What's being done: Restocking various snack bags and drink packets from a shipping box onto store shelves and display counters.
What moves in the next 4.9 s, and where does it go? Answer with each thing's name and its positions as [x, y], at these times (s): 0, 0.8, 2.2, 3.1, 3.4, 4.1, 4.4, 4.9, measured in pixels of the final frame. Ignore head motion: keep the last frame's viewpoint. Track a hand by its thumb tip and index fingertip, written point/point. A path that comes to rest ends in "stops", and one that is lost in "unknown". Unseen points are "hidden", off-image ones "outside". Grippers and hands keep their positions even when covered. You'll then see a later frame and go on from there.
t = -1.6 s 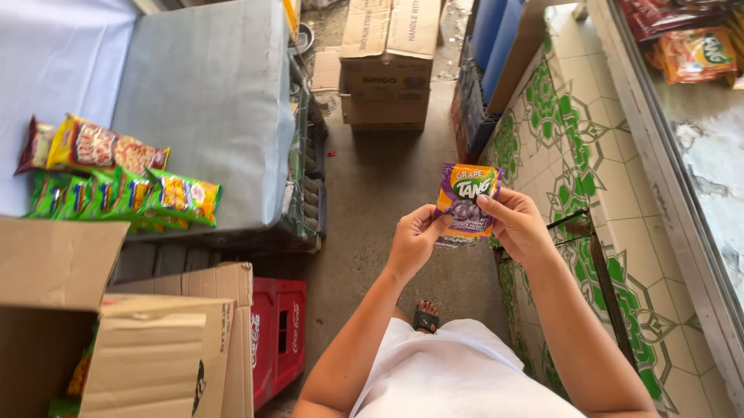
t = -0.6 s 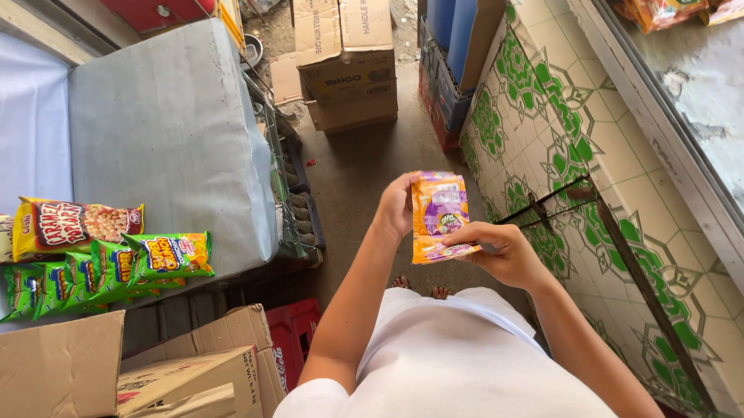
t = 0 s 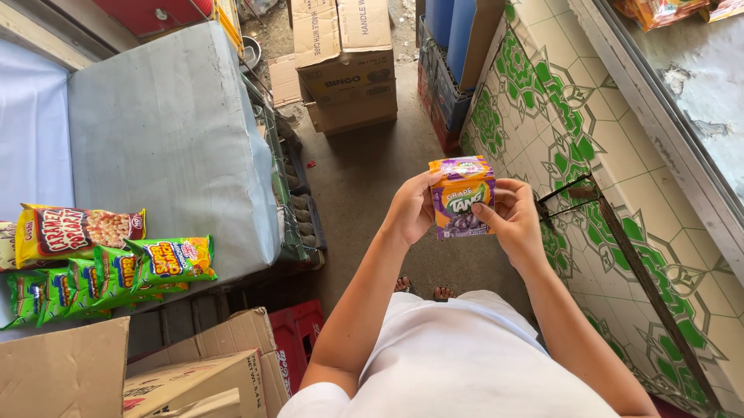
purple and orange Tang grape sachet strip: [463, 199] [492, 178] [438, 221] [465, 208] [489, 177] [481, 180] [475, 187] [460, 202]
left hand: [434, 172]/[452, 171] [456, 207]/[459, 203] [424, 194]/[425, 180] [426, 202]/[433, 182] [448, 211]/[447, 208] [452, 211]/[455, 207] [436, 208]/[451, 206] [434, 199]/[441, 190]
right hand: [479, 205]/[496, 184] [511, 165]/[503, 160] [457, 242]/[461, 231] [482, 207]/[483, 198] [508, 166]/[506, 161] [497, 172]/[501, 164] [491, 179]/[496, 172] [466, 199]/[469, 190]

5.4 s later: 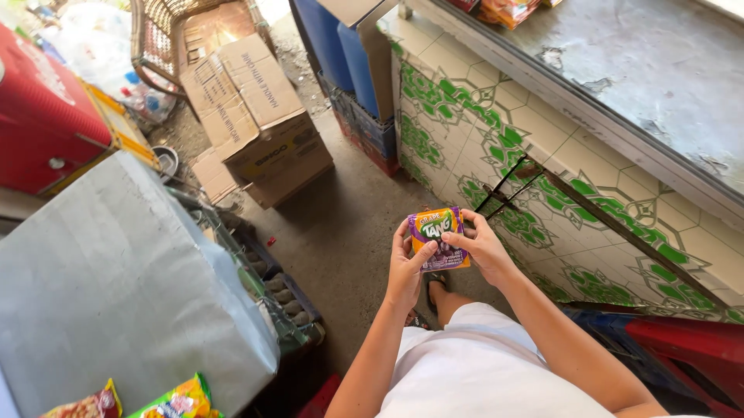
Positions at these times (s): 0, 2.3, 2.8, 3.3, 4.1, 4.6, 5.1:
purple and orange Tang grape sachet strip: [438, 239] [565, 16] outside outside hidden hidden hidden
right hand: [448, 234]/[458, 211] [562, 57]/[566, 67] [559, 58]/[581, 46] [480, 199]/[486, 185] [456, 284]/[450, 276] [408, 312]/[402, 310] [391, 345]/[387, 344]

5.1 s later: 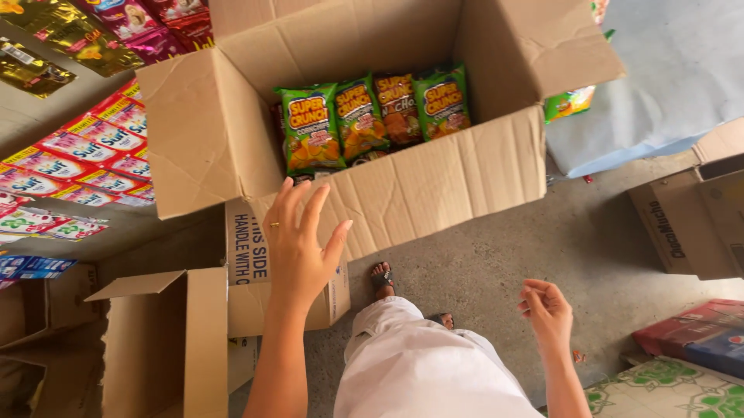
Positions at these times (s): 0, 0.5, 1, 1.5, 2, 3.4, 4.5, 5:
yellow and blue Birch Tree milk sachet strip: hidden [390, 151] [390, 151] [390, 151] [394, 166] [432, 90] hidden hidden
left hand: [347, 222]/[325, 187] [304, 198]/[283, 180] [292, 170]/[285, 168] [282, 164]/[283, 160] [280, 160]/[282, 154] [293, 170]/[290, 156] [313, 175]/[301, 154] [332, 182]/[327, 141]
right hand: [528, 289]/[526, 283] [501, 217]/[505, 213] [487, 156]/[499, 150] [383, 46]/[382, 42] [413, 156]/[418, 161] [433, 53]/[448, 50] unknown

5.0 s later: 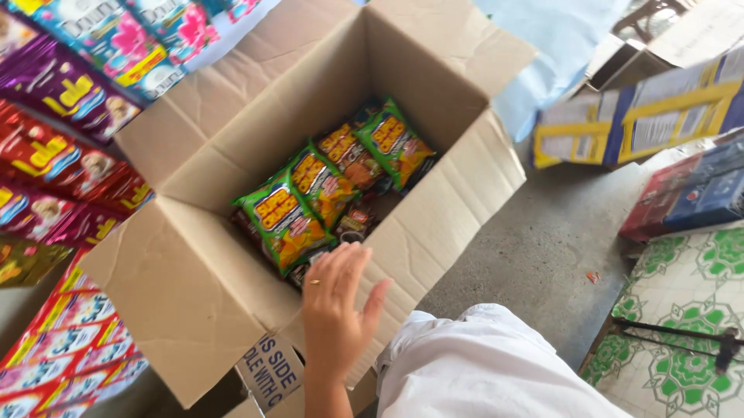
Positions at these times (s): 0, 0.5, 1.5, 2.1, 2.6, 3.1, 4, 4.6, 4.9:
yellow and blue Birch Tree milk sachet strip: hidden [737, 191] [618, 237] [716, 290] [725, 306] outside [741, 298] [715, 298] outside
left hand: [390, 280]/[367, 248] [544, 286]/[533, 223] [613, 220]/[606, 217] [732, 263]/[730, 268] [714, 249]/[710, 254] [693, 258]/[679, 281] [710, 243]/[711, 245] [728, 254]/[719, 253] [683, 250]/[665, 278]

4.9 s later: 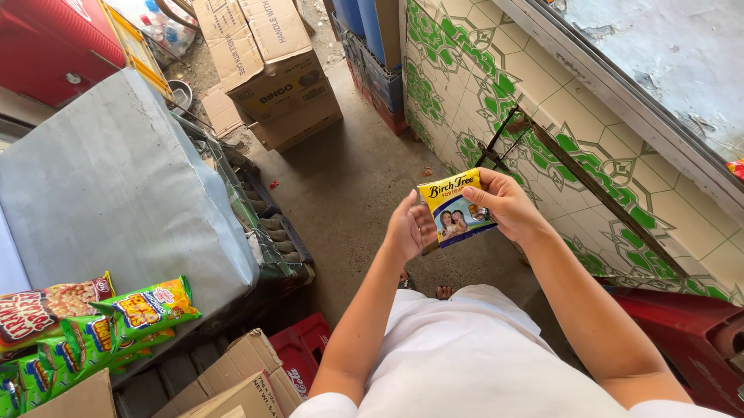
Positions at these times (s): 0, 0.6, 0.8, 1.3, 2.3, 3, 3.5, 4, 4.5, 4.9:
yellow and blue Birch Tree milk sachet strip: [458, 208] [501, 213] [511, 245] [469, 213] [434, 217] [441, 210] [440, 203] [454, 179] [458, 136] [462, 161]
left hand: [412, 191]/[435, 209] [420, 210]/[418, 228] [431, 206]/[438, 207] [439, 196]/[431, 159] [389, 189]/[418, 180] [407, 180]/[398, 137] [419, 191]/[428, 176] [444, 158]/[446, 153] [440, 72]/[445, 75] [429, 98]/[430, 92]
right hand: [465, 190]/[458, 185] [526, 192]/[511, 178] [579, 255]/[548, 229] [522, 267]/[515, 261] [461, 229]/[450, 204] [474, 240]/[463, 223] [457, 210]/[456, 196] [467, 202]/[476, 179] [471, 229]/[464, 218] [504, 231]/[494, 215]

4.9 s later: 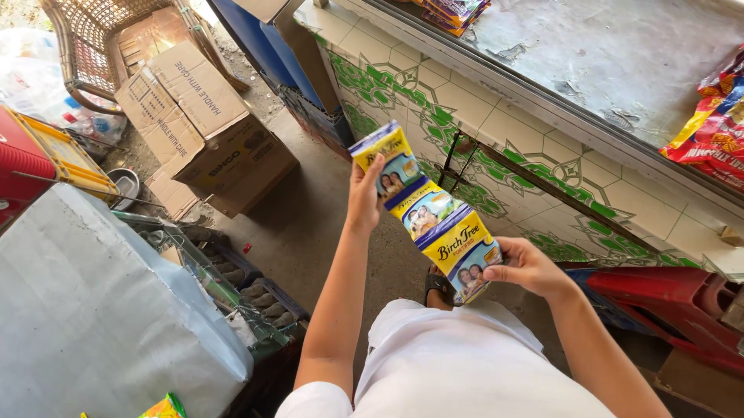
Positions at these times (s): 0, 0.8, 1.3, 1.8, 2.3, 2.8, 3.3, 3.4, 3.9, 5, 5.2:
yellow and blue Birch Tree milk sachet strip: [427, 212] [449, 209] [440, 197] [407, 177] [402, 198] [433, 219] [448, 217] [449, 217] [448, 226] [418, 201] [412, 208]
left hand: [377, 158]/[377, 150] [447, 210]/[433, 186] [432, 181]/[423, 162] [385, 139]/[380, 126] [353, 143]/[338, 132] [387, 167]/[372, 156] [419, 198]/[421, 185] [412, 197]/[428, 189] [410, 208]/[424, 191] [389, 174]/[401, 163] [373, 172]/[376, 159]
right hand: [486, 275]/[472, 257] [458, 222]/[469, 205] [465, 238]/[474, 200] [450, 253]/[444, 243] [475, 277]/[462, 262] [500, 271]/[486, 237] [483, 241]/[473, 217] [480, 237]/[472, 222] [468, 236]/[474, 228] [457, 269]/[455, 250] [462, 283]/[459, 265]

